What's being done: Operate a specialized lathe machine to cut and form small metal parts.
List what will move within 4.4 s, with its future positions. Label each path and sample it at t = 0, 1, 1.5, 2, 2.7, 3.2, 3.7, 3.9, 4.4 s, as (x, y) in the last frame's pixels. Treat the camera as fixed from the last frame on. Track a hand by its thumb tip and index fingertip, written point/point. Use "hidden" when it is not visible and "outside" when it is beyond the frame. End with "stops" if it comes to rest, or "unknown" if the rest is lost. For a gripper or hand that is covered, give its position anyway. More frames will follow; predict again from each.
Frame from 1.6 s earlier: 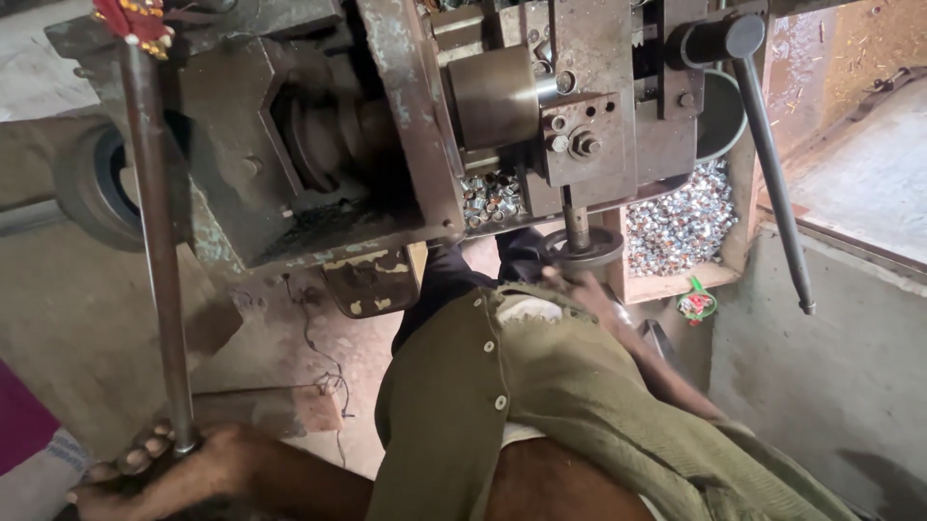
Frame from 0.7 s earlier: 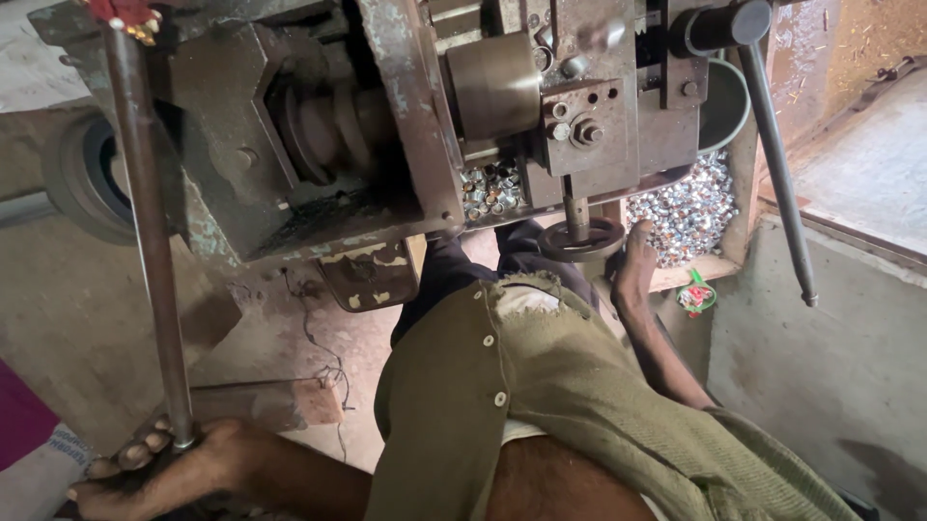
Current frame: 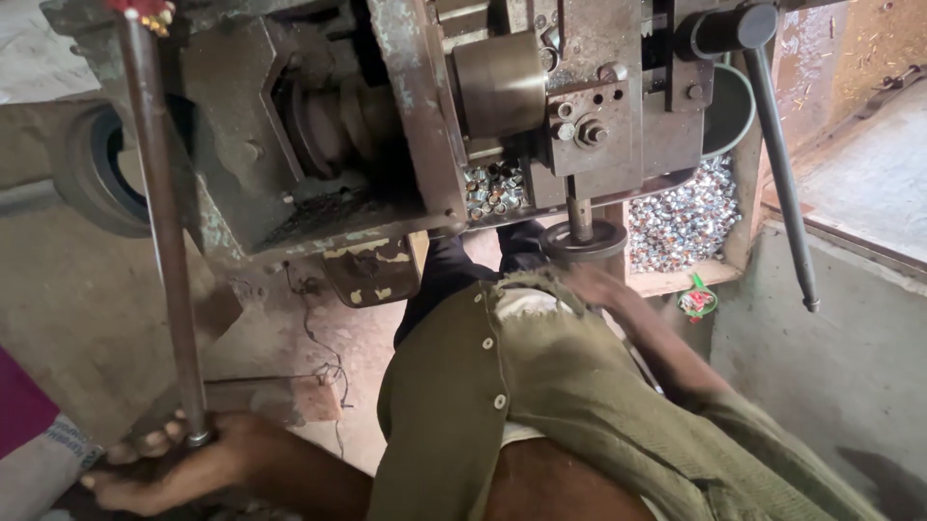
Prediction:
left hand: (103, 489)/(118, 451) (73, 485)/(117, 453) (80, 482)/(117, 449) (88, 489)/(113, 448) (66, 484)/(118, 455) (70, 486)/(113, 456) (75, 481)/(113, 447) (76, 480)/(118, 447) (134, 453)/(78, 486)
right hand: (561, 266)/(556, 254) (622, 239)/(594, 233) (650, 234)/(612, 253) (604, 251)/(592, 249) (575, 267)/(575, 250) (634, 237)/(597, 233) (637, 236)/(602, 242) (545, 264)/(548, 252) (554, 251)/(553, 247)

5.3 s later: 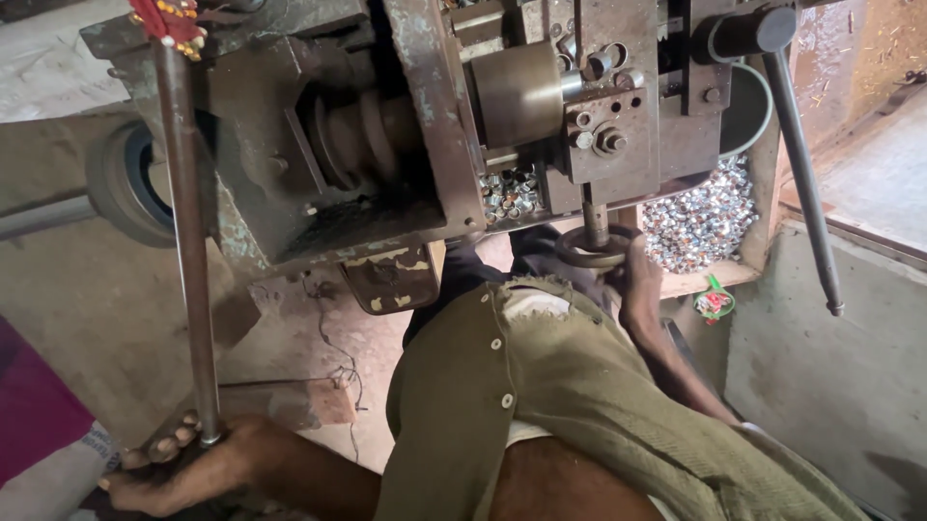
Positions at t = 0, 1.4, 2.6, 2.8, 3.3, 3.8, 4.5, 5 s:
left hand: (117, 486)/(143, 452) (135, 488)/(154, 453) (102, 479)/(146, 445) (109, 477)/(154, 444) (113, 484)/(124, 446) (102, 483)/(132, 447) (116, 489)/(146, 448) (113, 483)/(155, 446)
right hand: (632, 243)/(607, 244) (593, 250)/(570, 247) (669, 227)/(624, 237) (669, 228)/(630, 248) (619, 250)/(614, 243) (571, 253)/(569, 247) (644, 239)/(611, 257) (670, 226)/(624, 232)

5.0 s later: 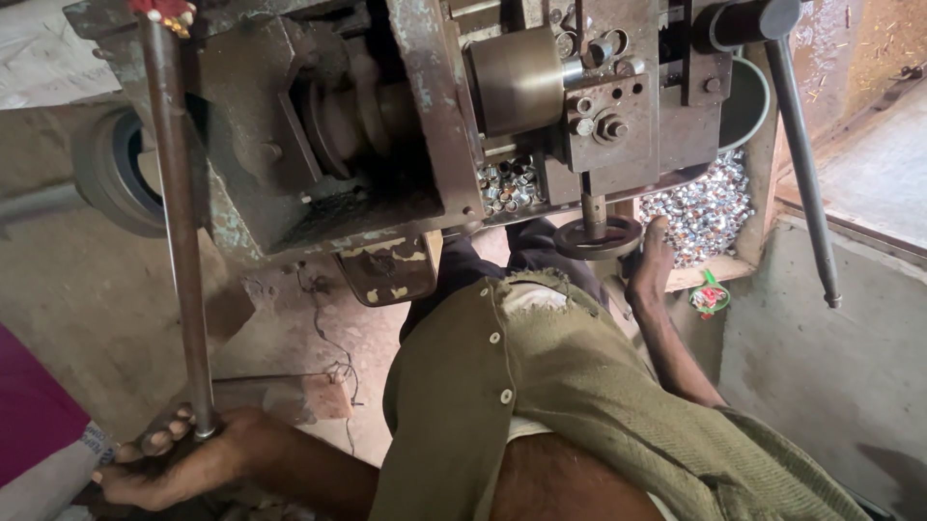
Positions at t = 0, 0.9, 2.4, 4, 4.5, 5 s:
long steel lever with red cloth: (181, 227) (189, 221) (228, 189) hidden hidden hidden
round metal handwheel: (598, 237) (596, 232) (579, 210) (575, 236) stops
left hand: (101, 483)/(145, 445) (198, 415)/(126, 474) (230, 419)/(249, 393) unknown
right hand: (667, 221)/(621, 227) (574, 252)/(568, 241) (567, 232)/(554, 209) (560, 255)/(554, 248) (558, 264)/(548, 251) (636, 220)/(598, 252)

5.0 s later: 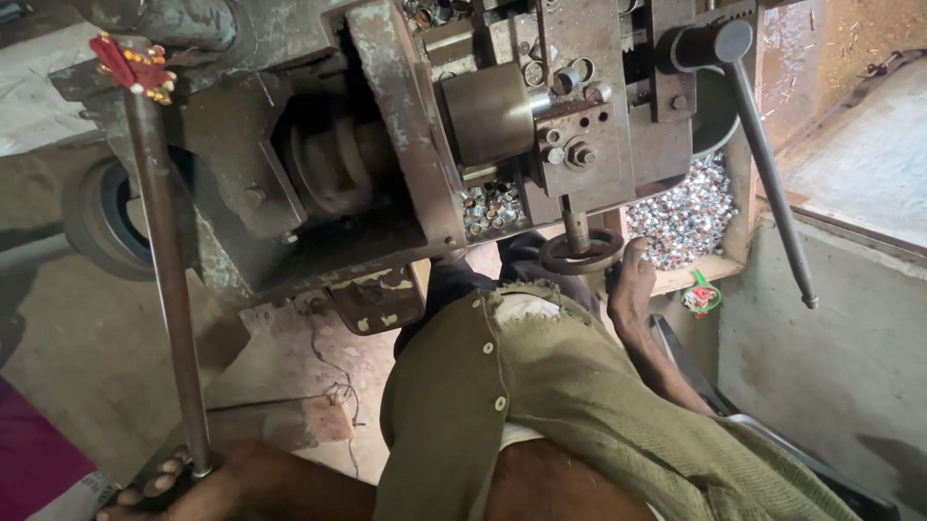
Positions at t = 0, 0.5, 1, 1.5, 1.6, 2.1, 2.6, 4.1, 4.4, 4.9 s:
long steel lever with red cloth: hidden (174, 268) (178, 260) (193, 255) (187, 256) (181, 262) stops
right hand: (644, 240)/(609, 270) (654, 232)/(619, 266) (573, 262)/(570, 246) (572, 257)/(564, 252) (572, 253)/(559, 249) (569, 262)/(574, 245) (653, 232)/(609, 236) (576, 270)/(574, 254) (566, 264)/(568, 242) (653, 230)/(609, 232)

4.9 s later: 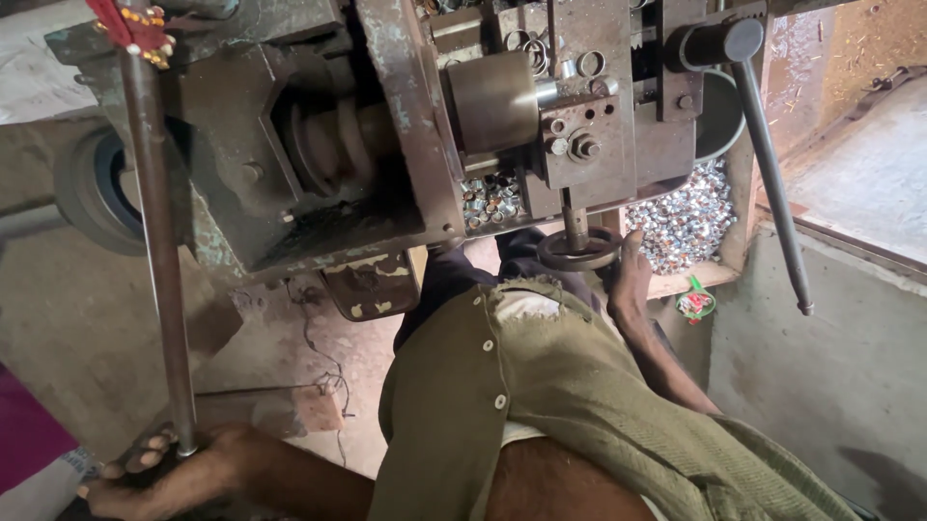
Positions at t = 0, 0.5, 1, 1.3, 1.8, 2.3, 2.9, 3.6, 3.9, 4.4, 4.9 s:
long steel lever with red cloth: (162, 247) (162, 240) (163, 237) (186, 234) (165, 231) (163, 238) (160, 228) (180, 237) (180, 231) stops
left hand: (100, 492)/(119, 466) (143, 464)/(100, 475) (147, 453)/(92, 480) (181, 426)/(126, 468) (107, 502)/(101, 454) (137, 487)/(96, 455) (172, 436)/(90, 484) (196, 437)/(132, 477) (195, 433)/(143, 467) (203, 438)/(154, 465) (199, 433)/(152, 460)
right hand: (641, 232)/(598, 233) (608, 244)/(586, 251) (584, 275)/(574, 273) (574, 260)/(556, 251) (571, 258)/(570, 238) (643, 233)/(598, 237) (557, 255)/(556, 247) (572, 259)/(556, 249) (546, 255)/(541, 245) stops

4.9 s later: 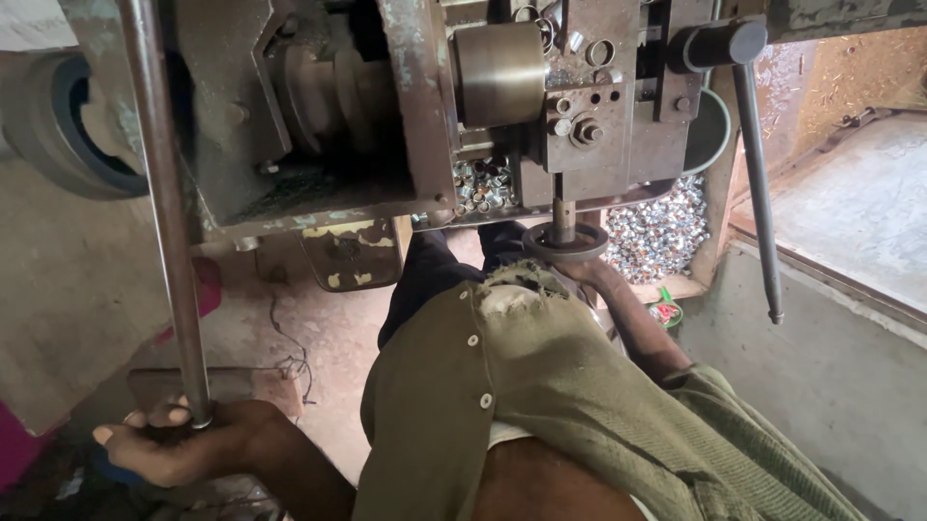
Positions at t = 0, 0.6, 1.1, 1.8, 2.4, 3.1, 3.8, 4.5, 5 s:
long steel lever with red cloth: (167, 191) (167, 187) (168, 187) (168, 187) (172, 186) (172, 186) hidden hidden (140, 216)
right hand: (538, 252)/(527, 243) (541, 251)/(530, 242) (542, 251)/(530, 241) (538, 251)/(532, 239) (539, 250)/(534, 238) (542, 256)/(534, 241) (578, 275)/(570, 261) (623, 243)/(588, 249) (635, 241)/(594, 273)

